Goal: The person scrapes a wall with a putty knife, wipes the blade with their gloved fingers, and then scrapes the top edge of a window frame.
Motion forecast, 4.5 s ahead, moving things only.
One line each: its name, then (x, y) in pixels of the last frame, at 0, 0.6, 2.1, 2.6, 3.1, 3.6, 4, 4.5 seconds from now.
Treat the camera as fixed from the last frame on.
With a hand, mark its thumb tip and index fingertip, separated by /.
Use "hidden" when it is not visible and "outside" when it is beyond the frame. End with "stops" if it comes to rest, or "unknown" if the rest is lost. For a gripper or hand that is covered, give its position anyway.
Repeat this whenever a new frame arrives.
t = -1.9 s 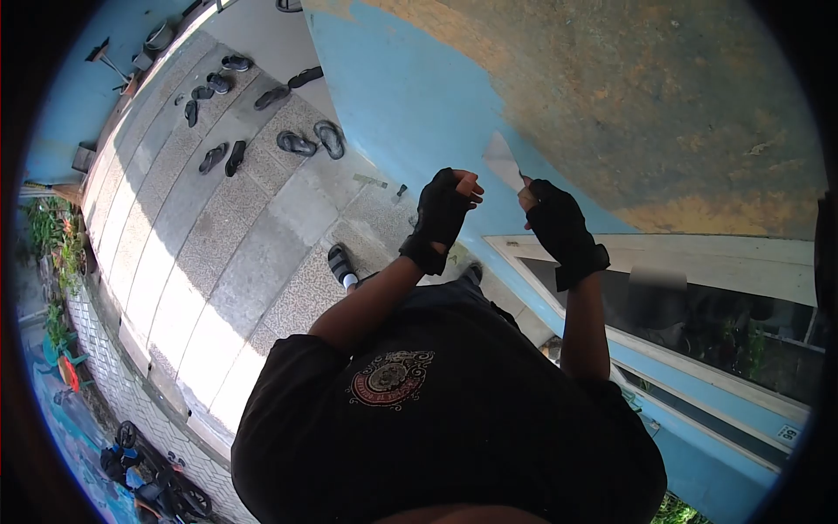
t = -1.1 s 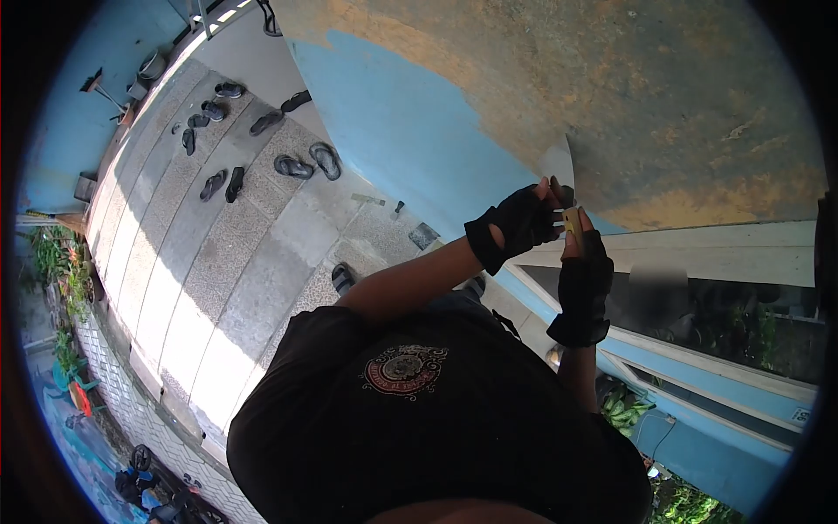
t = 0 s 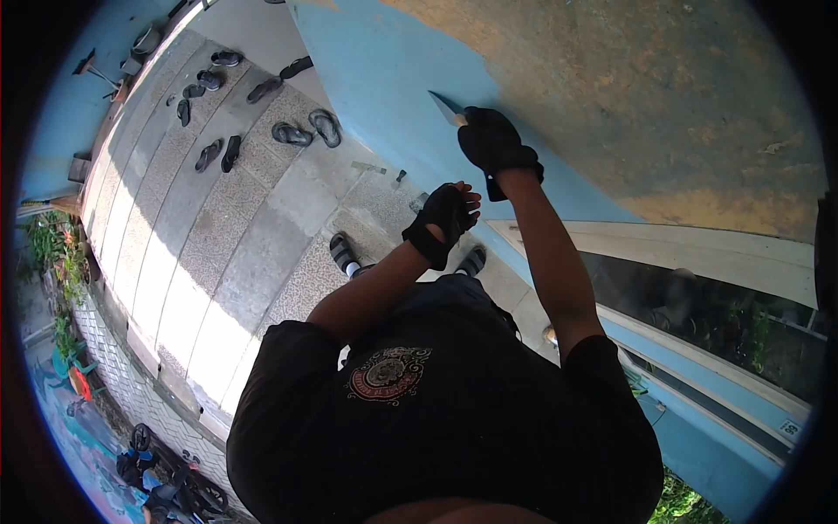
putty knife with wooden handle: (458, 117) (505, 167) (543, 147) (536, 151) (528, 145) (513, 128) stops
left hand: (461, 186)/(467, 190) (488, 156)/(506, 161) (517, 106)/(552, 141) (510, 109)/(536, 141) (504, 107)/(527, 139) (490, 94)/(512, 124) stops
right hand: (465, 127)/(467, 117) (511, 212)/(514, 191) (524, 183)/(528, 186) (518, 188)/(521, 192) (508, 178)/(512, 180) (497, 167)/(502, 167) (494, 170)/(498, 171) (492, 163)/(496, 162)

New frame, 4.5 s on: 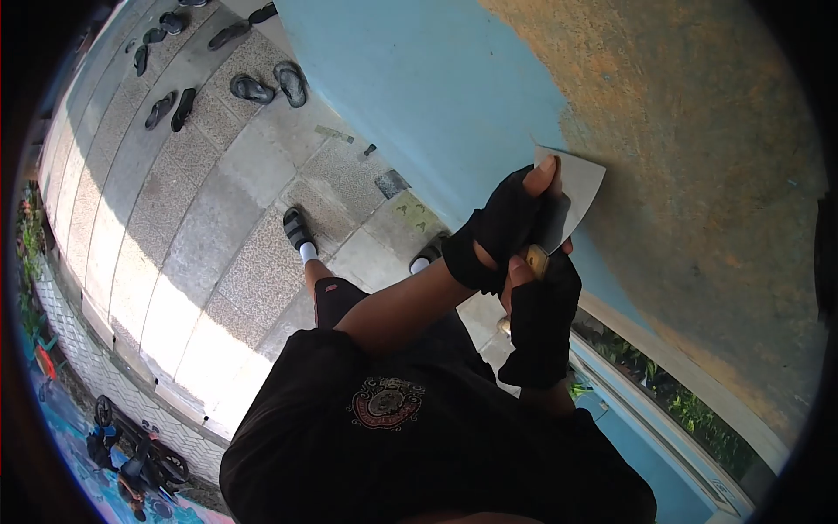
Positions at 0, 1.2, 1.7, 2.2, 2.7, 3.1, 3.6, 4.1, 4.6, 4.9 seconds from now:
putty knife with wooden handle: (557, 214) (511, 313) (530, 378) (505, 423) (453, 440) (545, 400) (605, 336) (568, 310) (572, 232) (574, 226)
left hand: (543, 148)/(558, 204) (428, 292)/(439, 292) (382, 396)/(393, 378) (377, 417)/(353, 419) (357, 437)/(362, 428) (447, 407)/(450, 399) (501, 357)/(468, 366) (465, 305)/(452, 303) (541, 224)/(560, 229) (560, 190)/(585, 238)
right hand: (514, 247)/(518, 243) (468, 352)/(509, 300) (477, 417)/(508, 367) (458, 447)/(469, 426) (403, 457)/(415, 441) (493, 428)/(499, 418) (557, 381)/(565, 350) (523, 357)/(531, 346) (550, 292)/(547, 273) (546, 270)/(545, 251)

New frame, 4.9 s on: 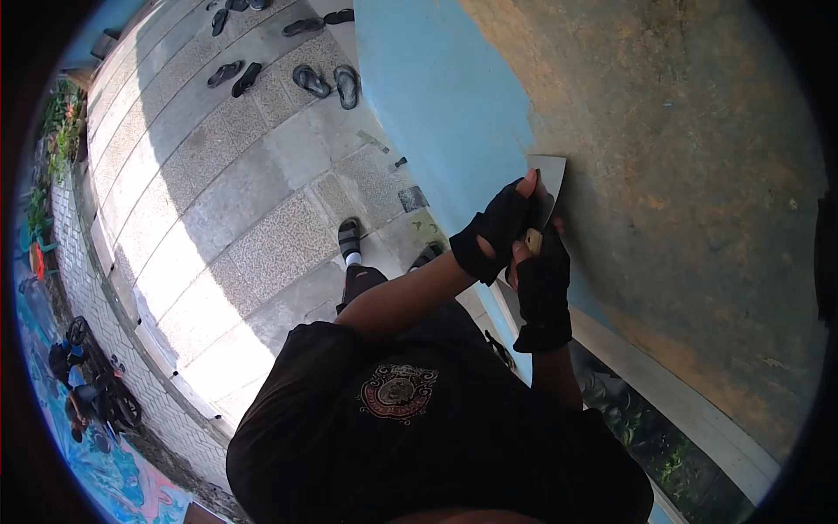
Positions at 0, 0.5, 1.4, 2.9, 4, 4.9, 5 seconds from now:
putty knife with wooden handle: (542, 206) (537, 197) (541, 197) (535, 200) (525, 189) (517, 170) (524, 178)
left hand: (529, 169)/(551, 217) (523, 161)/(541, 200) (525, 153)/(539, 189) (528, 152)/(540, 189) (523, 145)/(530, 186) (513, 133)/(516, 172) (518, 134)/(521, 173)
right hand: (516, 243)/(519, 229) (506, 231)/(510, 220) (505, 235)/(511, 215) (501, 221)/(509, 203) (491, 219)/(504, 199) (485, 210)/(497, 193) (487, 207)/(501, 189)

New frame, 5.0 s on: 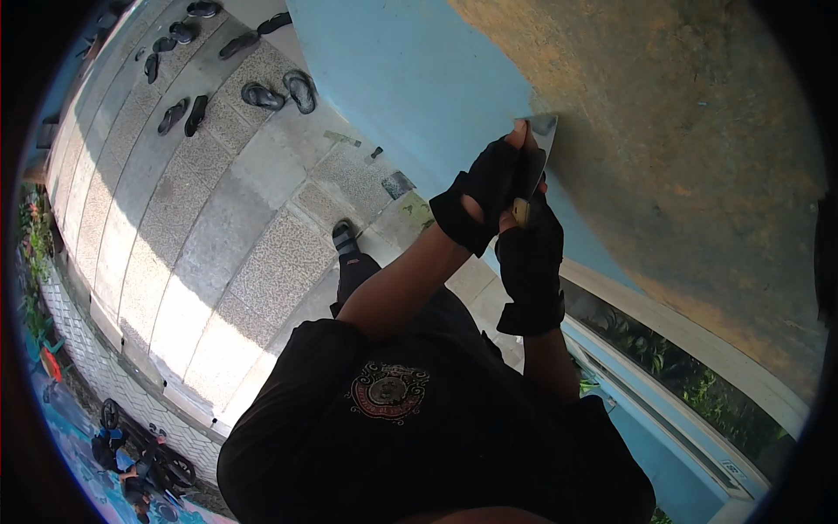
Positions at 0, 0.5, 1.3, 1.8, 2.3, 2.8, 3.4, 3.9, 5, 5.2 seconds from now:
putty knife with wooden handle: (533, 166) (530, 166) (541, 175) (543, 171) (545, 166) (544, 162) (549, 167) (545, 166) (498, 204) (526, 160)
left hand: (518, 120)/(528, 161) (515, 120)/(531, 156) (522, 127)/(540, 164) (521, 125)/(545, 160) (521, 123)/(544, 158) (520, 120)/(547, 157) (528, 128)/(552, 160) (524, 135)/(544, 166) (461, 182)/(479, 191) (437, 188)/(447, 189)
right hand: (501, 205)/(509, 181) (503, 200)/(507, 182) (510, 210)/(515, 191) (516, 208)/(519, 189) (520, 214)/(539, 177) (524, 210)/(536, 175) (528, 222)/(532, 195) (527, 218)/(530, 190) (482, 246)/(493, 209) (513, 198)/(517, 158)

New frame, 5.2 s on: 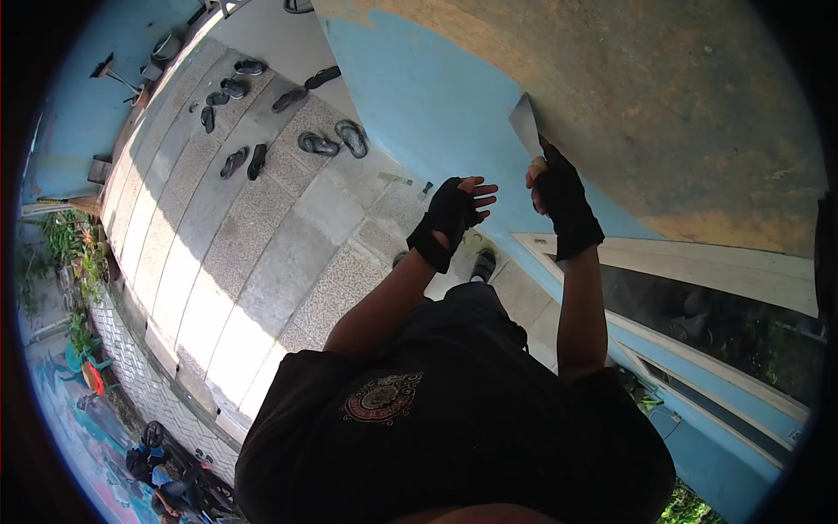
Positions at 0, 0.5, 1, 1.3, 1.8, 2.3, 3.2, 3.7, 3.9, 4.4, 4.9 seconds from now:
putty knife with wooden handle: (533, 141) (544, 138) (542, 184) (559, 170) (552, 149) (549, 147) (544, 140) (538, 138) (545, 140) (546, 145) (550, 146)
left hand: (472, 176)/(482, 180) (438, 179)/(448, 179) (524, 176)/(534, 174) (535, 142)/(564, 163) (530, 123)/(555, 149) (526, 122)/(549, 142) (519, 115)/(545, 138) (520, 117)/(545, 141) (520, 117)/(546, 139) (522, 117)/(549, 142) (527, 119)/(552, 143)
right hand: (528, 170)/(528, 144) (540, 174)/(536, 152) (533, 217)/(529, 202) (546, 205)/(549, 206) (543, 189)/(542, 176) (541, 183)/(539, 170) (538, 178)/(539, 158) (534, 180)/(534, 160) (540, 177)/(541, 154) (539, 181)/(548, 152) (539, 182)/(545, 160)

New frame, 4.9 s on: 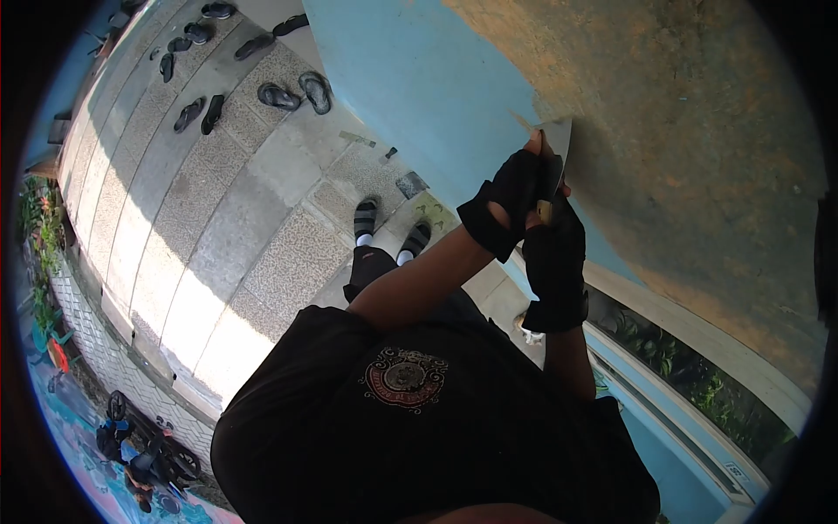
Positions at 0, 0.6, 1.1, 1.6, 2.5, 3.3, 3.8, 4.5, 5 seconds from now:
putty knife with wooden handle: (551, 169) (544, 157) (551, 163) (544, 165) (547, 181) (563, 275) (546, 360) (480, 397) (365, 338)
left hand: (531, 129)/(553, 163) (523, 122)/(548, 154) (531, 127)/(556, 163) (526, 132)/(550, 174) (530, 139)/(550, 184) (519, 247)/(532, 255) (491, 336)/(497, 343) (453, 388)/(453, 380) (353, 338)/(353, 324)
right hand: (530, 211)/(541, 183) (526, 206)/(538, 173) (533, 209)/(543, 178) (527, 205)/(537, 179) (530, 212)/(533, 199) (561, 315)/(541, 251) (540, 388)/(520, 327) (467, 439)/(461, 381) (358, 377)/(349, 340)

